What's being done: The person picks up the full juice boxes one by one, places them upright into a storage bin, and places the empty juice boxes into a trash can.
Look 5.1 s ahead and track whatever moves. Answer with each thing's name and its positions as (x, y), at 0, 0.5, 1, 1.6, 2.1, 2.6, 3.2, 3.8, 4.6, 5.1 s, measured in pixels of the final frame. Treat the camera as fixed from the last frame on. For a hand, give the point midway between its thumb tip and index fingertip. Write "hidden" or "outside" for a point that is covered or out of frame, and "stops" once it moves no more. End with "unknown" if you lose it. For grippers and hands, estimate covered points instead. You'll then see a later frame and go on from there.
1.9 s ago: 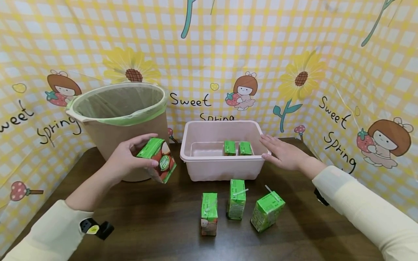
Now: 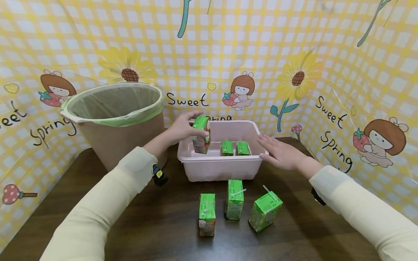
red and green juice box: (201, 134) (205, 140) (207, 143) (208, 146) (209, 147) (209, 148) (208, 148) (209, 148) (206, 150) (206, 150)
left hand: (199, 123) (206, 132) (208, 139) (208, 144) (208, 148) (207, 148) (206, 149) (206, 148) (203, 138) (192, 128)

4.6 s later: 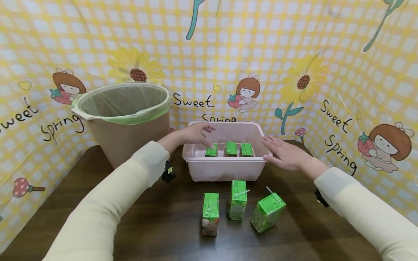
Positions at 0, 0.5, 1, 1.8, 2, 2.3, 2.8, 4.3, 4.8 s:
left hand: (208, 138) (199, 128) (180, 116) (125, 114) (117, 116) (110, 118) stops
right hand: (255, 148) (255, 147) (257, 147) (268, 158) (269, 162) (272, 168) (271, 181) (262, 203) (261, 204)

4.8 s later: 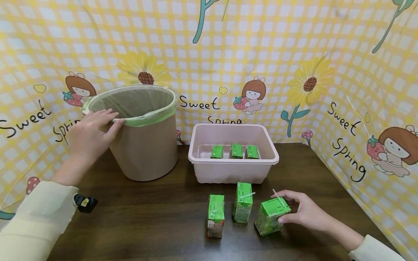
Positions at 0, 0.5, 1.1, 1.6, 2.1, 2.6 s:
green juice box with straw: (272, 216) (273, 203) (272, 171) (255, 145) (227, 119) (196, 92)
right hand: (267, 206) (269, 194) (270, 164) (253, 138) (224, 111) (194, 83)

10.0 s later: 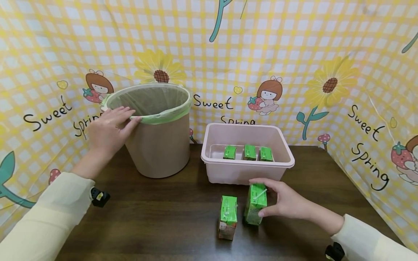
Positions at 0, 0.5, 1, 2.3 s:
green juice box with straw: (256, 204) (256, 193) (249, 162) (188, 84)
right hand: (246, 195) (247, 185) (241, 155) (181, 72)

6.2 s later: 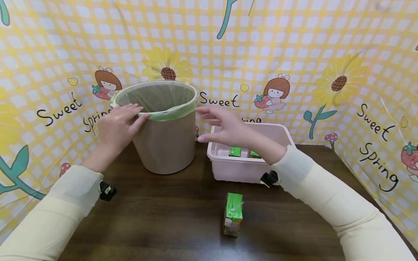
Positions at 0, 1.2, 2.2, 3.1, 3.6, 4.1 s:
red and green juice box with straw: (233, 214) (233, 214) (233, 215) (233, 214) (230, 198) (225, 155)
right hand: (191, 125) (220, 187) (222, 208) (222, 208) (219, 192) (215, 151)

